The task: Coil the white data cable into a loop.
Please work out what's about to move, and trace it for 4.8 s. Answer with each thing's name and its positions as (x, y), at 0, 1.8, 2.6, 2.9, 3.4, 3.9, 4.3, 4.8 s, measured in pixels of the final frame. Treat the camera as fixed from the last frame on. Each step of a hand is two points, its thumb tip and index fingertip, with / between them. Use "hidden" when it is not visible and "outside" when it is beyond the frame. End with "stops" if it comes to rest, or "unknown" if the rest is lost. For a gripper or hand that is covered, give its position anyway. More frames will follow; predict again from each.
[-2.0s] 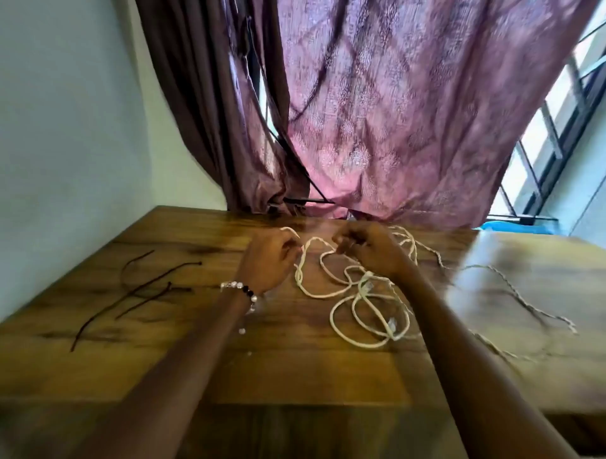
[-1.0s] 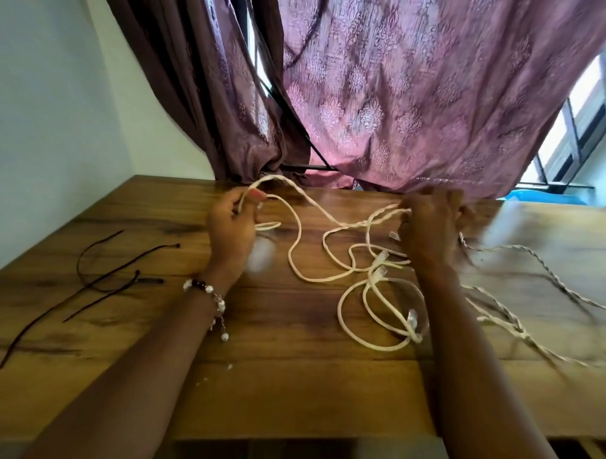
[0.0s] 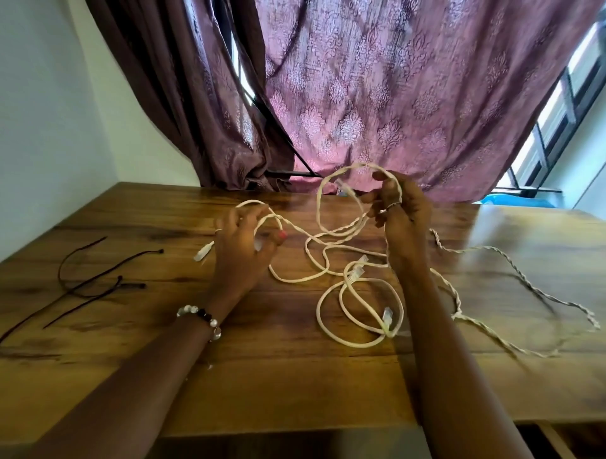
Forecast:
white twisted data cable: (365, 167) (354, 216) (277, 280) (266, 213) (287, 179) (270, 176) (254, 241) (287, 210)
smooth white data cable: (350, 276) (350, 276) (368, 278) (382, 268) (369, 265) (414, 250) (404, 245) (409, 255)
left hand: (284, 228)/(268, 208) (262, 228)/(267, 227) (233, 214)/(240, 213) (241, 212)/(245, 205) (242, 203)/(236, 216) (226, 191)/(238, 164) (245, 195)/(256, 194) (261, 196)/(284, 230)
right hand: (386, 181)/(373, 177) (319, 240)/(307, 221) (346, 200)/(344, 192) (260, 248)/(269, 200) (341, 194)/(346, 188) (340, 224)/(333, 209) (272, 242)/(284, 237) (325, 197)/(321, 190)

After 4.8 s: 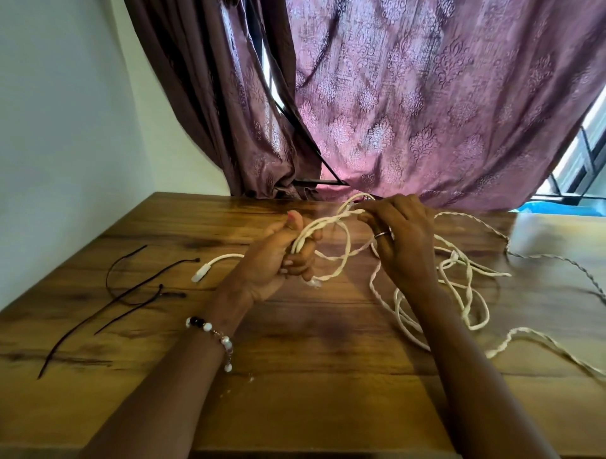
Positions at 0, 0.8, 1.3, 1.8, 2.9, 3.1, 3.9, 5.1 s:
white twisted data cable: (327, 222) (297, 222) (304, 256) (324, 226) (284, 196) (284, 198) (289, 179) (295, 193)
left hand: (303, 209)/(323, 242) (241, 189)/(264, 181) (310, 220)/(315, 209) (281, 202)/(321, 223) (208, 184)/(229, 201) (230, 188)/(241, 207) (253, 188)/(263, 213) (269, 194)/(291, 204)
right hand: (365, 209)/(360, 202) (340, 229)/(333, 228) (309, 236)/(335, 232) (363, 211)/(379, 211) (349, 219)/(351, 215) (373, 233)/(369, 229) (354, 229)/(345, 230) (331, 252)/(332, 239)

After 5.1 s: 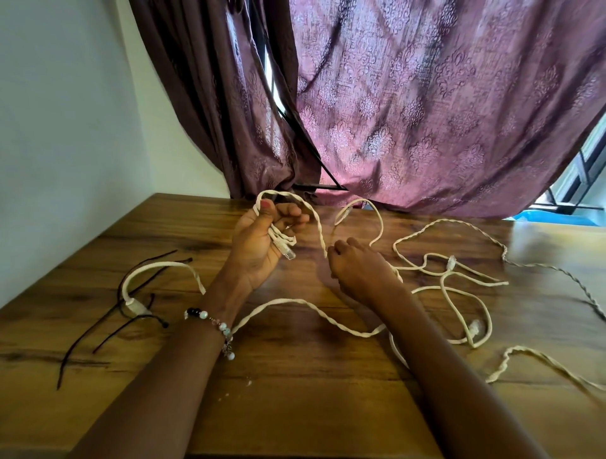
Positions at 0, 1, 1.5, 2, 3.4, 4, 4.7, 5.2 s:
white twisted data cable: (295, 198) (301, 189) (296, 194) (292, 215) (291, 225) (316, 258) (264, 224) (260, 229)
left hand: (270, 198)/(292, 209) (272, 202)/(283, 225) (269, 199)/(286, 215) (272, 200)/(286, 216) (259, 201)/(270, 223) (306, 228)/(305, 247) (213, 197)/(229, 208) (224, 197)/(239, 209)
right hand: (330, 257)/(330, 244) (380, 236)/(386, 192) (396, 230)/(390, 201) (340, 256)/(320, 242) (352, 244)/(335, 231) (391, 227)/(373, 208) (315, 264)/(307, 259) (305, 290)/(293, 272)

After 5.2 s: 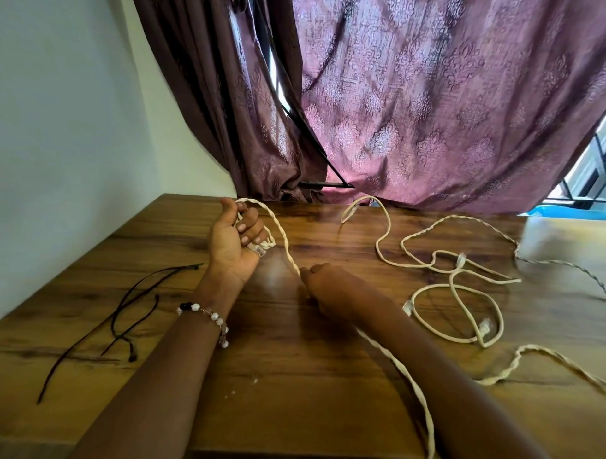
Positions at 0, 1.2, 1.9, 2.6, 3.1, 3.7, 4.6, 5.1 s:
white twisted data cable: (265, 227) (237, 215) (314, 255) (308, 256) (307, 261) (263, 235) (312, 260) (316, 272)
left hand: (229, 196)/(244, 208) (263, 225)/(260, 219) (306, 221)/(325, 248) (306, 222)/(307, 241) (288, 209)/(307, 248) (223, 207)/(241, 228) (305, 224)/(321, 249) (313, 231)/(312, 255)
right hand: (311, 288)/(299, 271) (364, 278)/(349, 280) (344, 217)/(352, 233) (324, 235)/(314, 237) (321, 236)/(318, 238) (332, 285)/(317, 263) (317, 250)/(304, 235) (331, 227)/(333, 220)

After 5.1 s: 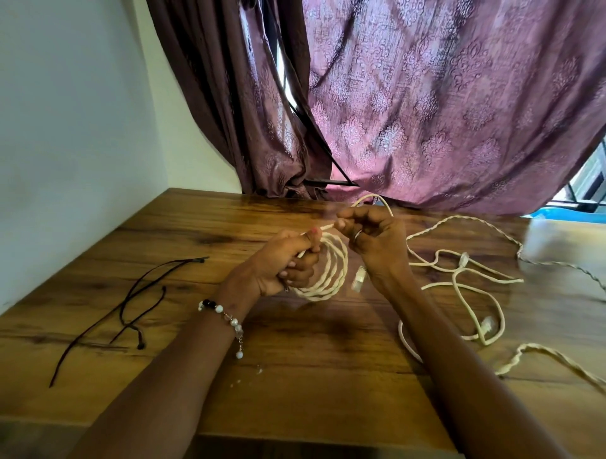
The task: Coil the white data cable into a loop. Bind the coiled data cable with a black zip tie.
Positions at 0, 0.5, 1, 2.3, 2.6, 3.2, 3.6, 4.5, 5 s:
white twisted data cable: (320, 267) (315, 251) (310, 253) (320, 268) (319, 271) (289, 272) (263, 275) (284, 271) (338, 246)
curved black zip tie: (126, 299) (126, 299) (126, 299) (126, 299) (126, 299) (126, 299) (126, 299) (192, 256) (290, 247)
long black zip tie: (115, 309) (115, 309) (115, 309) (115, 309) (115, 309) (115, 309) (115, 309) (122, 316) (229, 293)
left hand: (318, 226)/(317, 250) (289, 205)/(299, 238) (291, 210)/(295, 241) (313, 231)/(308, 228) (311, 225)/(310, 232) (229, 235)/(237, 242) (145, 262)/(150, 267) (216, 236)/(214, 235) (303, 243)/(298, 246)
right hand: (336, 223)/(338, 216) (319, 241)/(315, 222) (329, 216)/(317, 239) (335, 249)/(311, 234) (323, 224)/(321, 245) (297, 228)/(295, 252) (273, 236)/(268, 248) (295, 228)/(292, 251) (361, 213)/(355, 232)

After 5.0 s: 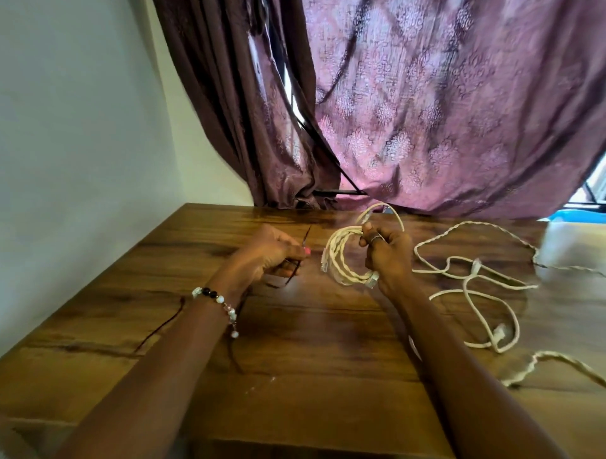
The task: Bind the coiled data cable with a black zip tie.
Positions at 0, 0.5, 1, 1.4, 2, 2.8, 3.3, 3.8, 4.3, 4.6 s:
white twisted data cable: (347, 256) (352, 254) (349, 257) (349, 260) (351, 261) (359, 260) (362, 260) (350, 272) stops
curved black zip tie: (299, 257) (320, 261) (339, 251) (339, 259) (349, 240) (358, 274) (358, 255) (337, 260) (328, 266) (321, 264)
long black zip tie: (242, 303) (248, 290) (253, 278) stops
left hand: (312, 253)/(308, 257) (329, 265)/(331, 270) (350, 240)/(351, 248) (351, 241)/(353, 250) (321, 213)/(329, 219) (323, 271)/(312, 271) (311, 239)/(308, 241) (306, 222)/(299, 215) (327, 230)/(325, 218) (319, 228)/(317, 216)
right hand: (368, 222)/(363, 241) (373, 220)/(364, 229) (360, 221)/(353, 236) (357, 227)/(356, 240) (365, 223)/(359, 229) (372, 221)/(371, 218) (372, 225)/(372, 219) (346, 235)/(347, 223) (343, 234)/(342, 225) (338, 236)/(338, 229)

